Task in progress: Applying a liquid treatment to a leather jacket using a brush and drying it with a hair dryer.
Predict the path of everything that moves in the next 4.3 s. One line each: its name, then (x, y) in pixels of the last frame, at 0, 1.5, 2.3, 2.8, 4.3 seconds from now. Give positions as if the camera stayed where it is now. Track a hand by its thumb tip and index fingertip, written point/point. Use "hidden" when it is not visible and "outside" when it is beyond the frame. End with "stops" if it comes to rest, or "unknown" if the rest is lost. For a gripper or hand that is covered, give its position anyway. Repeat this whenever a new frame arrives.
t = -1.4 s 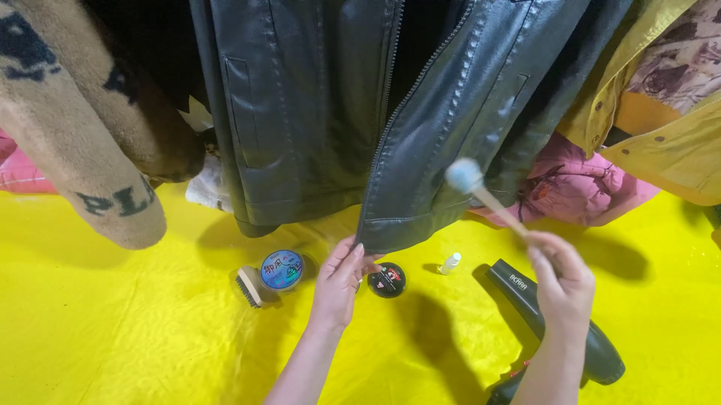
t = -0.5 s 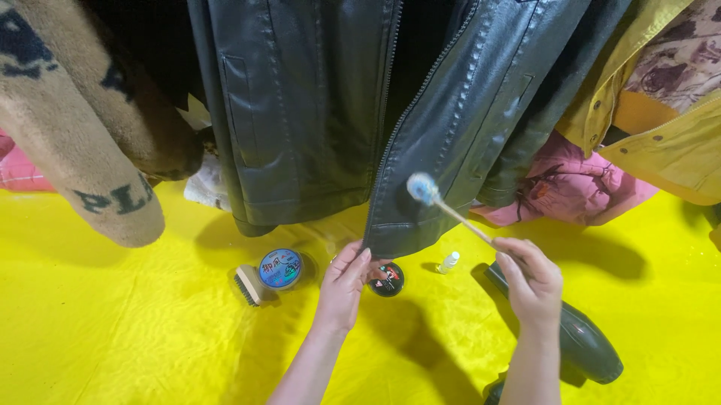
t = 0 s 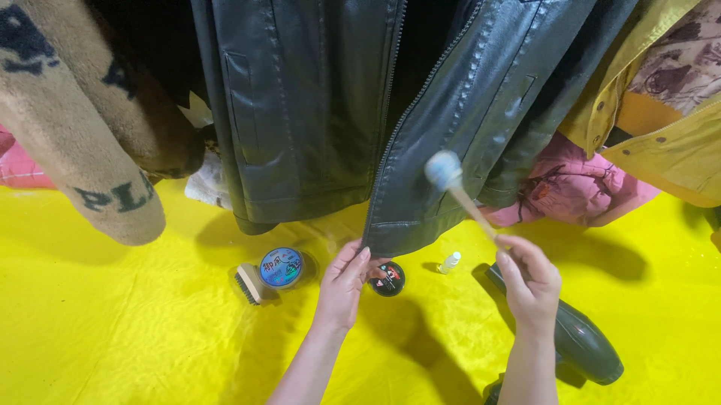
long wooden-handled round brush: (467, 205) (429, 199) (495, 170) (416, 249) (409, 301)
left hand: (366, 255)/(374, 240) (364, 253)/(372, 239) (361, 252)/(371, 239) (351, 241)/(358, 227) (353, 241)/(361, 226)
right hand: (500, 260)/(503, 241) (469, 244)/(469, 228) (502, 224)/(511, 198) (448, 283)/(439, 269) (438, 317)/(433, 307)

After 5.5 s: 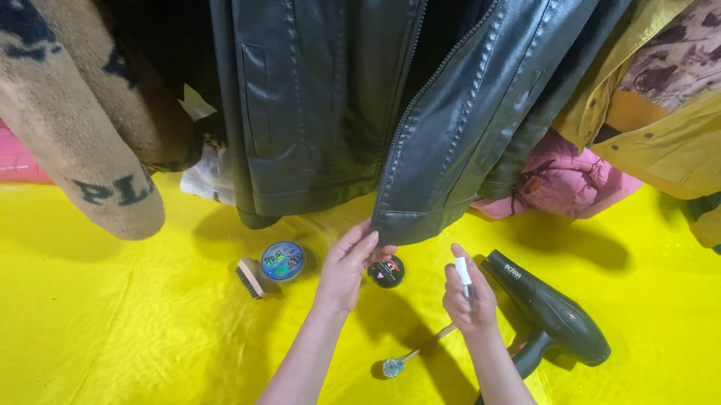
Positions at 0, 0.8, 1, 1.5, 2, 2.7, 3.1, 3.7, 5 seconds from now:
long wooden-handled round brush: (421, 349) (421, 349) (421, 349) (421, 349) (421, 349) (421, 349) (421, 349) (421, 349) (439, 239)
small white spray bottle: (464, 277) (448, 266) (419, 252) (491, 174) (455, 245) stops
black hair dryer: (551, 311) (551, 311) (551, 311) (551, 311) (551, 311) (551, 311) (550, 303) (586, 298) (567, 313)
black leather jacket: (403, 110) (404, 110) (405, 109) (399, 105) (398, 115) (397, 117) (393, 120) (393, 121) (402, 109)
left hand: (373, 238)/(379, 222) (377, 244)/(387, 232) (376, 244)/(385, 236) (364, 239)/(373, 229) (362, 235)/(373, 226) (364, 231)/(372, 221) (371, 233)/(379, 221) (367, 230)/(374, 219) (368, 236)/(375, 226)
right hand: (474, 268)/(459, 248) (440, 268)/(441, 249) (411, 256)/(407, 238) (484, 170)/(487, 151) (443, 248)/(448, 235) (511, 314)/(535, 297) (525, 342)/(519, 333) (554, 334)/(548, 322) (465, 254)/(459, 249)

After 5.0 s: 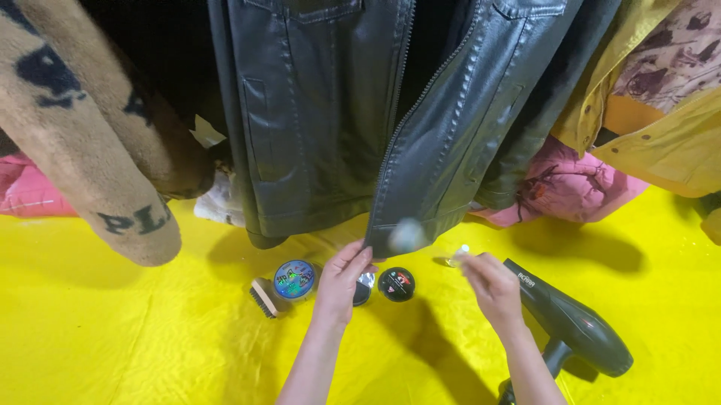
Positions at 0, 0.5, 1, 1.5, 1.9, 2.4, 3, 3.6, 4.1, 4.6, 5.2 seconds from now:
long wooden-handled round brush: (437, 252) (442, 201) (474, 192) (475, 183) (455, 225) (452, 227) (451, 240) (450, 230) (440, 245) (438, 222) (461, 196)
right hand: (466, 266)/(459, 261) (476, 220)/(470, 214) (484, 229)/(479, 220) (477, 222)/(472, 215) (467, 240)/(462, 235) (460, 260)/(454, 252) (452, 278)/(451, 269) (453, 266)/(447, 258) (445, 279)/(442, 267) (441, 260)/(440, 252) (465, 233)/(458, 223)

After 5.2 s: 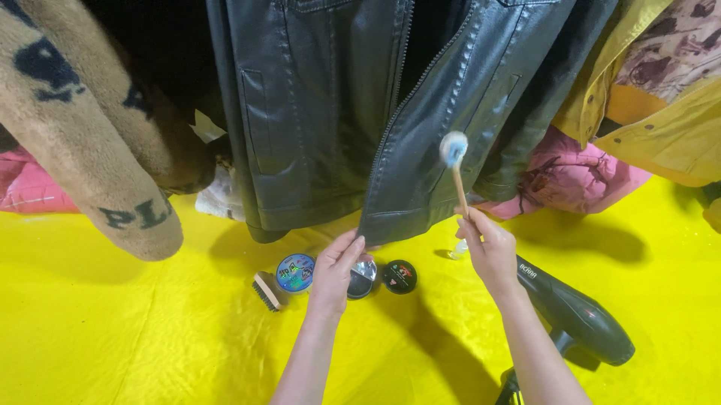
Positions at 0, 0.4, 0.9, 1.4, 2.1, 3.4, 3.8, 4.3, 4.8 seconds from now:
long wooden-handled round brush: (458, 185) (423, 334) stops
black hair dryer: (570, 309) (570, 309) (563, 307) (592, 302) (574, 339) (590, 261) (616, 262) (558, 273) (573, 290)
black leather jacket: (389, 124) (378, 136) (373, 157) (387, 119) (394, 122) (396, 123) (392, 124) stops
left hand: (360, 240)/(367, 229) (355, 245)/(360, 228) (357, 249)/(362, 233) (361, 247)/(367, 232) (365, 250)/(371, 236) (361, 255)/(369, 242) stops
right hand: (463, 223)/(456, 213) (458, 338)/(454, 317) (542, 340)/(534, 334) (548, 345)/(558, 328) (510, 365)/(513, 358) (538, 314)/(524, 300) (558, 299)/(566, 272) (529, 319)/(514, 310) (544, 336)/(532, 322)

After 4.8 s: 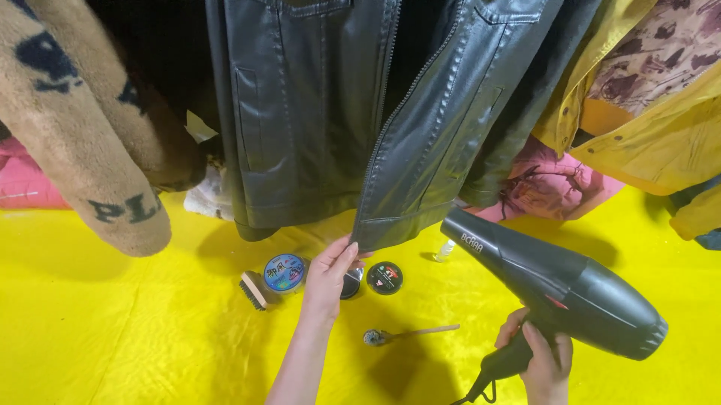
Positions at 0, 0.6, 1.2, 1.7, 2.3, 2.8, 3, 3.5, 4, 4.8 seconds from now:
black hair dryer: (558, 283) (557, 285) (535, 283) (532, 290) (555, 287) (517, 299) (552, 287) (512, 304) (541, 298) (553, 237)
right hand: (529, 329)/(519, 316) (523, 332)/(519, 305) (511, 331)/(497, 317) (500, 333)/(502, 296) (515, 325)/(510, 300) (483, 329)/(485, 310) (506, 320)/(497, 313) (483, 342)/(472, 342) (495, 333)/(497, 306) (511, 287)/(515, 251)

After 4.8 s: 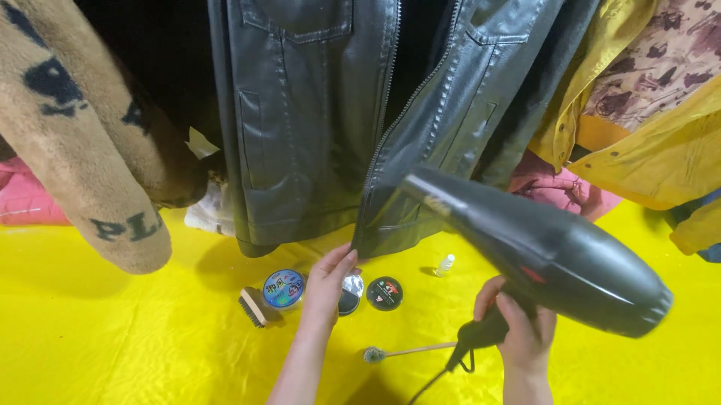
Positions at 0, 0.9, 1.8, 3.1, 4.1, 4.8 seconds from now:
black hair dryer: (543, 252) (559, 263) (577, 247) (540, 288) (571, 283) (547, 278)
right hand: (505, 302)/(507, 266) (515, 306)/(518, 287) (527, 301)/(526, 267) (516, 341)/(509, 313) (526, 338)/(525, 305) (511, 322)/(501, 311)

